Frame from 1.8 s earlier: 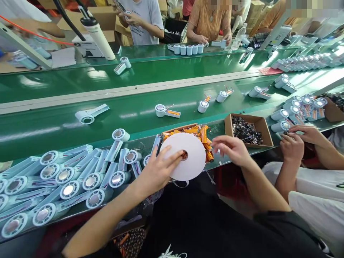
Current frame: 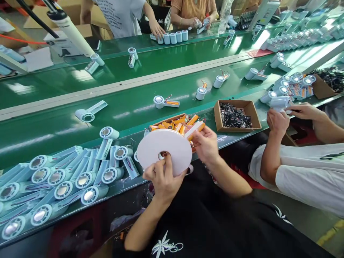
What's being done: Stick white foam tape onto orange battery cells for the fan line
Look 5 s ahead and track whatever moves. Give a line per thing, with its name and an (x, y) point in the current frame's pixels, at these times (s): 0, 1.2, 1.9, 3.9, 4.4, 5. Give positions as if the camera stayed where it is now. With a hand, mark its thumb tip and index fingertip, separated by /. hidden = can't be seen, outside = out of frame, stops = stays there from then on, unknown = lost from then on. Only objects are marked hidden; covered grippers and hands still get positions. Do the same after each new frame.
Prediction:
white foam tape roll: (164, 153) (177, 145) (177, 145) (121, 140) (153, 145) (180, 159)
light blue fan housing: hidden (145, 107) (148, 106) (169, 103) stops
orange battery cell: (195, 130) (167, 90) (148, 105) (177, 101) stops
orange battery cell: hidden hidden hidden (194, 121) (193, 136) (221, 116)
left hand: (187, 166)/(170, 152) (149, 105)/(145, 105) (149, 103)/(150, 104) (145, 164)/(126, 151) (152, 165)/(159, 150) (180, 173)/(182, 158)
right hand: (195, 135)/(196, 128) (165, 95)/(166, 84) (153, 111)/(152, 107) (195, 120)/(196, 115) (192, 134)/(187, 127) (228, 113)/(227, 108)

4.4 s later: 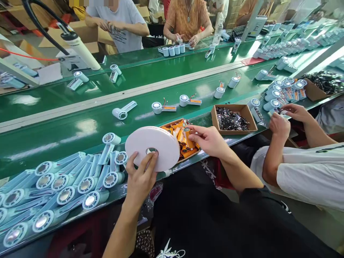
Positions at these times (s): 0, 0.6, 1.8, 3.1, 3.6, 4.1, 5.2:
white foam tape roll: (152, 149) (179, 162) (174, 151) (166, 150) (69, 162) (128, 152) (139, 151)
light blue fan housing: (124, 111) (124, 111) (146, 112) (157, 104) stops
orange battery cell: (189, 138) (213, 118) (155, 106) (163, 103) stops
orange battery cell: hidden hidden hidden hidden hidden (168, 121) (173, 139)
left hand: (152, 168)/(158, 153) (179, 175)/(180, 160) (146, 115)/(147, 116) (156, 167)/(164, 155) (114, 168)/(90, 162) (135, 172)/(125, 156) (135, 170)/(144, 154)
right hand: (189, 136)/(184, 130) (220, 116)/(220, 111) (155, 107)/(153, 101) (201, 144)/(197, 145) (164, 201)/(162, 198) (167, 120)/(162, 116) (165, 146)/(174, 147)

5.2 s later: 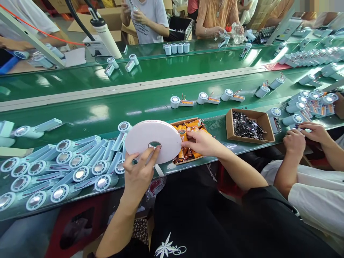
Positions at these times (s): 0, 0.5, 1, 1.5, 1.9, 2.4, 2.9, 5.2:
white foam tape roll: (153, 143) (181, 146) (180, 140) (180, 140) (180, 140) (180, 140) (180, 140) (153, 137)
light blue fan housing: (123, 133) (123, 133) (123, 133) (127, 126) (140, 114) (164, 107) (168, 108) (185, 101)
orange battery cell: (189, 136) (200, 133) (220, 136) (236, 138) (230, 143) (212, 103) (173, 100) (192, 103)
left hand: (148, 161)/(160, 147) (188, 169)/(180, 153) (152, 132)/(151, 121) (131, 127)/(129, 122) (141, 122)/(140, 117) (158, 110)/(164, 108) (164, 111)/(167, 112) (158, 156)/(150, 141)
right hand: (181, 143)/(189, 144) (202, 135)/(202, 130) unknown

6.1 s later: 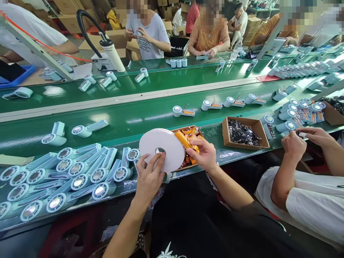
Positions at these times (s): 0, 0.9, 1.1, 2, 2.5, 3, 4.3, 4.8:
white foam tape roll: (162, 150) (180, 149) (179, 149) (179, 149) (179, 149) (179, 149) (138, 146) (147, 151)
light blue fan housing: (134, 156) (134, 156) (134, 156) (162, 120) (164, 119) (166, 117) (177, 114) (177, 114)
orange battery cell: (184, 140) (250, 112) (225, 135) (177, 109) (168, 118) hidden (193, 107) (193, 107)
left hand: (158, 167)/(164, 153) (181, 175)/(181, 153) (149, 167)/(154, 160) (163, 123)/(163, 123) (165, 113)/(166, 115) (170, 112)/(168, 111) (153, 163)/(140, 150) (152, 168)/(148, 154)
right hand: (188, 149)/(190, 144) (228, 114)/(213, 120) (230, 133)/(234, 124) (176, 111)/(176, 106) (168, 122)/(167, 117) (167, 124)/(169, 120) (171, 150)/(171, 142) (186, 139)/(187, 138)

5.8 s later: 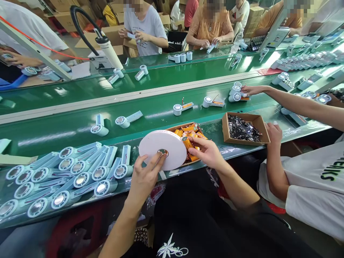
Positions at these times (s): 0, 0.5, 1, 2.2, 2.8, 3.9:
white foam tape roll: (162, 150) (183, 166) (180, 149) stops
light blue fan housing: (127, 120) (127, 120) (133, 117) (168, 112) (166, 115) (179, 107)
orange battery cell: (189, 145) (214, 127) (232, 126) (171, 111) hidden (177, 101)
left hand: (153, 166)/(167, 154) (183, 181)/(185, 166) (141, 117)/(141, 114) (171, 113)/(169, 110) (169, 108)/(167, 105) (179, 107)/(173, 107)
right hand: (187, 150)/(184, 136) (216, 128)/(217, 123) (233, 133)/(241, 122) (176, 118)/(171, 115) (192, 109)/(189, 109) (216, 149)/(212, 147)

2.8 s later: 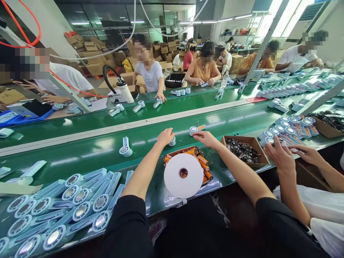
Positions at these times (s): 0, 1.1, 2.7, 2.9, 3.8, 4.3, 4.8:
white foam tape roll: (183, 175) (183, 175) (150, 168) (156, 171) (164, 172) (179, 167) (182, 160)
light blue fan housing: (171, 140) (182, 132) (196, 136) stops
orange battery cell: hidden (180, 127) (188, 138) stops
orange battery cell: hidden hidden (191, 151) (192, 152) (195, 162) (241, 151) (217, 174)
left hand: (173, 133)/(172, 130) (182, 132)/(176, 131) (154, 188)/(150, 172) (153, 190)/(156, 173) (163, 191)/(174, 178) (175, 187)/(182, 169) (215, 196)/(206, 169)
right hand: (194, 134)/(191, 134) (219, 172)/(215, 171) (196, 151)/(192, 149) (197, 152)/(193, 148) (193, 168)/(194, 155) (225, 138)/(222, 137) (207, 166)/(202, 161)

